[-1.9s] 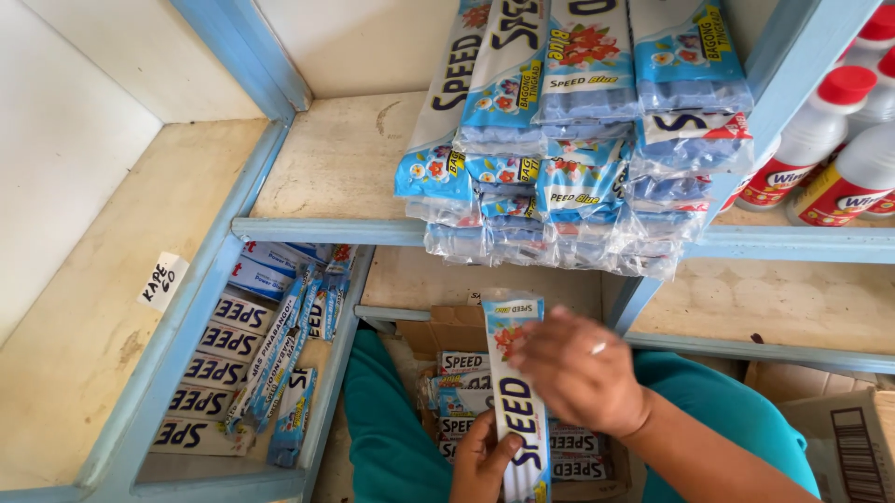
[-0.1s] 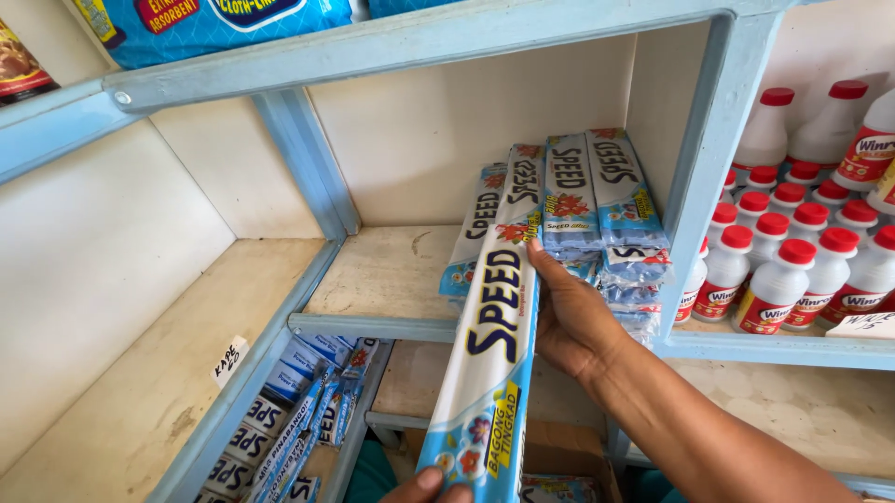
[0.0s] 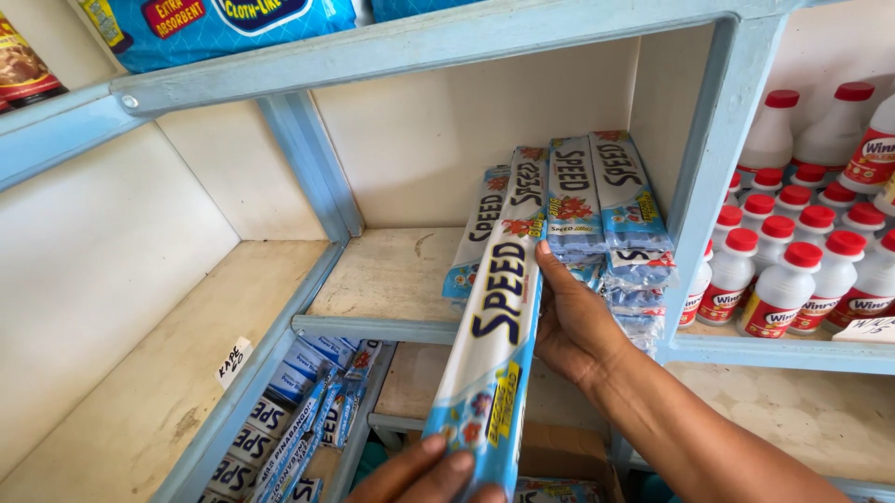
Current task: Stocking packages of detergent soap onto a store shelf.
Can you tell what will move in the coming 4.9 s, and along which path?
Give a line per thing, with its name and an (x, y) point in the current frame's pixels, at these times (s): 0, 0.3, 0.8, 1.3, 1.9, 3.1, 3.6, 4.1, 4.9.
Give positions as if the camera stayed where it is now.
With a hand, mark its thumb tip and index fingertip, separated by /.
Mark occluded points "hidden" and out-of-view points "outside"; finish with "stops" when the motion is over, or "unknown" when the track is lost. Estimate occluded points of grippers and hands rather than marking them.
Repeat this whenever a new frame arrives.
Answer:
blue and white Speed detergent bar: (498, 319) (518, 235) (521, 193) stops
Speed detergent bar with red corner: hidden hidden hidden hidden hidden outside outside outside (489, 487)
left hand: outside/(478, 477) (516, 350)/(531, 321) (503, 269)/(534, 243) (526, 249)/(535, 230) (528, 388)/(537, 348) outside outside outside outside/(482, 487)
right hand: (546, 246)/(516, 259) (562, 264)/(532, 269) (575, 318)/(555, 292) (530, 314)/(554, 247) (538, 452)/(512, 441) outside/(550, 474) outside/(552, 472) (540, 473)/(527, 441) outside

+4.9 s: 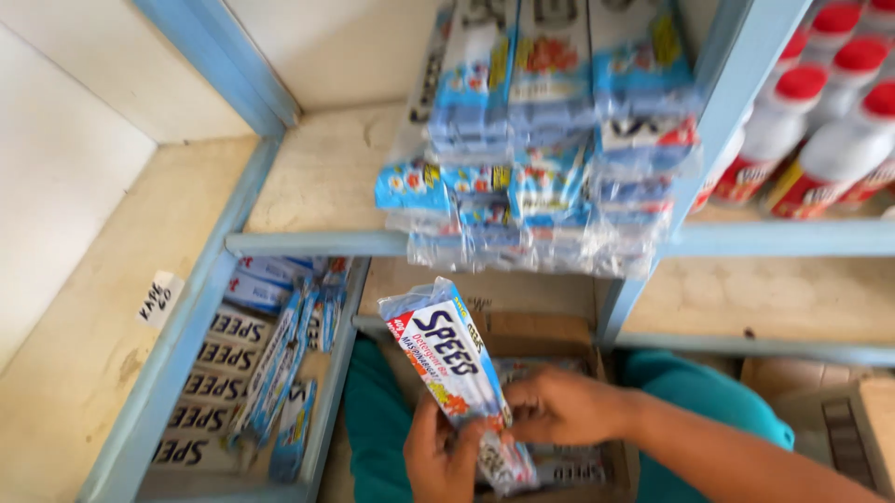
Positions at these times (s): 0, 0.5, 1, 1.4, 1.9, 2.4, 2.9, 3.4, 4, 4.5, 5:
Speed detergent bar with red corner: (461, 384) (559, 224) (576, 204) (666, 123) (682, 8) outside (644, 87) stops
blue and white Speed detergent bar: hidden hidden hidden hidden hidden hidden hidden (507, 387) (488, 389) (506, 396) (505, 389)
right hand: (509, 438)/(503, 424) (571, 321)/(538, 303) (690, 219)/(598, 222) (739, 201)/(689, 163) (711, 189)/(713, 157) (683, 173)/(695, 142) (611, 294)/(630, 288) (522, 382)/(505, 353) (530, 405)/(512, 358) (545, 381)/(539, 321) (497, 378)/(511, 380)

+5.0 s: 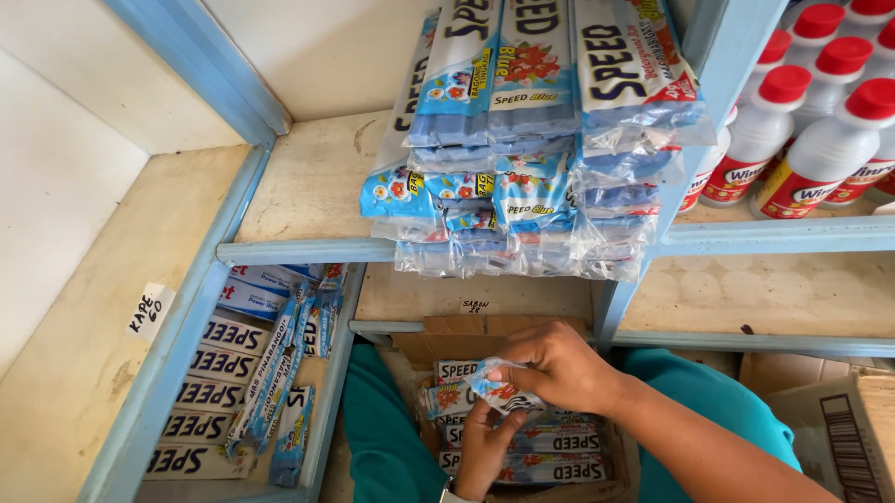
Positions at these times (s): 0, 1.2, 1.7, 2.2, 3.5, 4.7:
blue and white Speed detergent bar: (503, 388) (493, 390) (505, 286) (522, 222) outside (549, 17)
left hand: (522, 413)/(515, 389) (490, 400)/(479, 376) unknown
right hand: (494, 376)/(508, 378) (493, 358)/(477, 331) (557, 118)/(536, 123) (599, 102)/(556, 100) (515, 294)/(495, 290) (548, 382)/(526, 343)

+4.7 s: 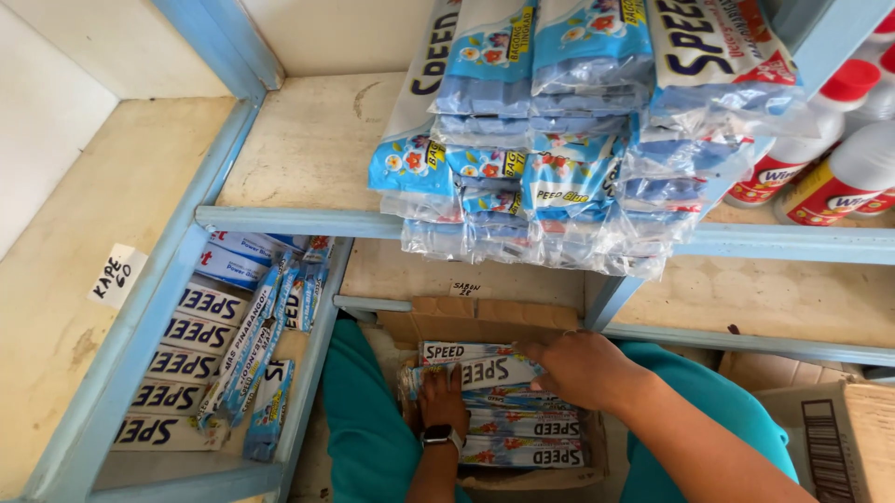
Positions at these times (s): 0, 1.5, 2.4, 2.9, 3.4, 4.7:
blue and white Speed detergent bar: (482, 373) (526, 401) (486, 399) (474, 294) (470, 246) outside
left hand: (452, 399)/(453, 365) (520, 424)/(515, 403) unknown
right hand: (538, 388)/(517, 344) (527, 362)/(525, 358) (483, 449)/(448, 392) (457, 278)/(402, 261) (541, 202)/(424, 173) (517, 307)/(500, 271)

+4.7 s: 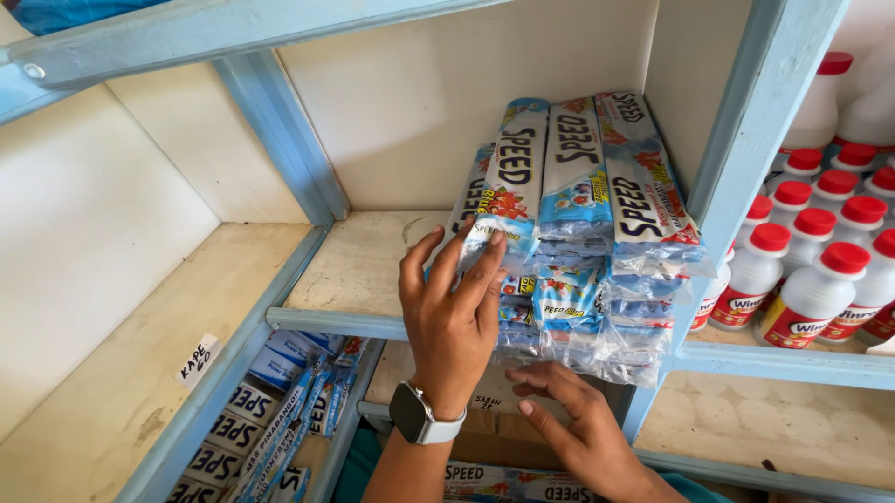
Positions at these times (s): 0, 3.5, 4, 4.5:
Speed detergent bar with red corner: hidden (488, 404) (533, 358) (594, 325)
right hand: (526, 406)/(512, 374) (421, 363)/(402, 337) (498, 318)/(459, 317) (646, 290)/(557, 284)

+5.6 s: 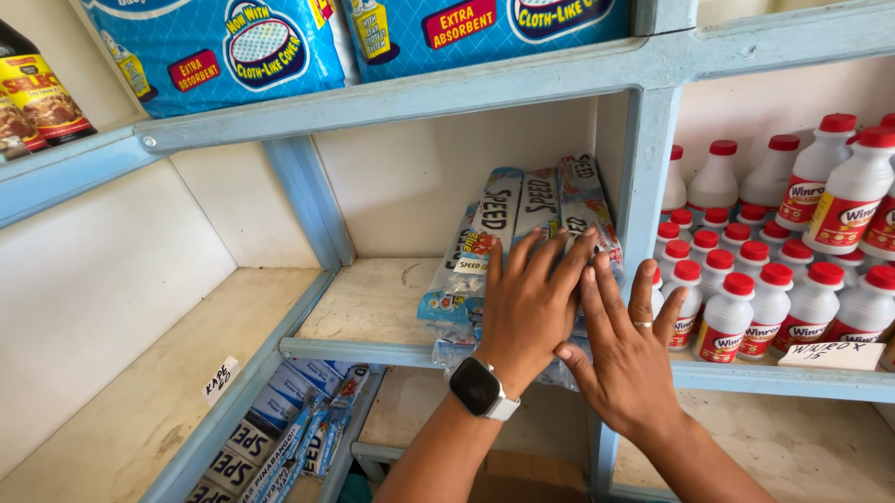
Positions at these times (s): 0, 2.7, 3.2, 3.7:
right hand: (558, 346)/(594, 269) outside (526, 497)/(518, 459) (554, 463)/(483, 455)

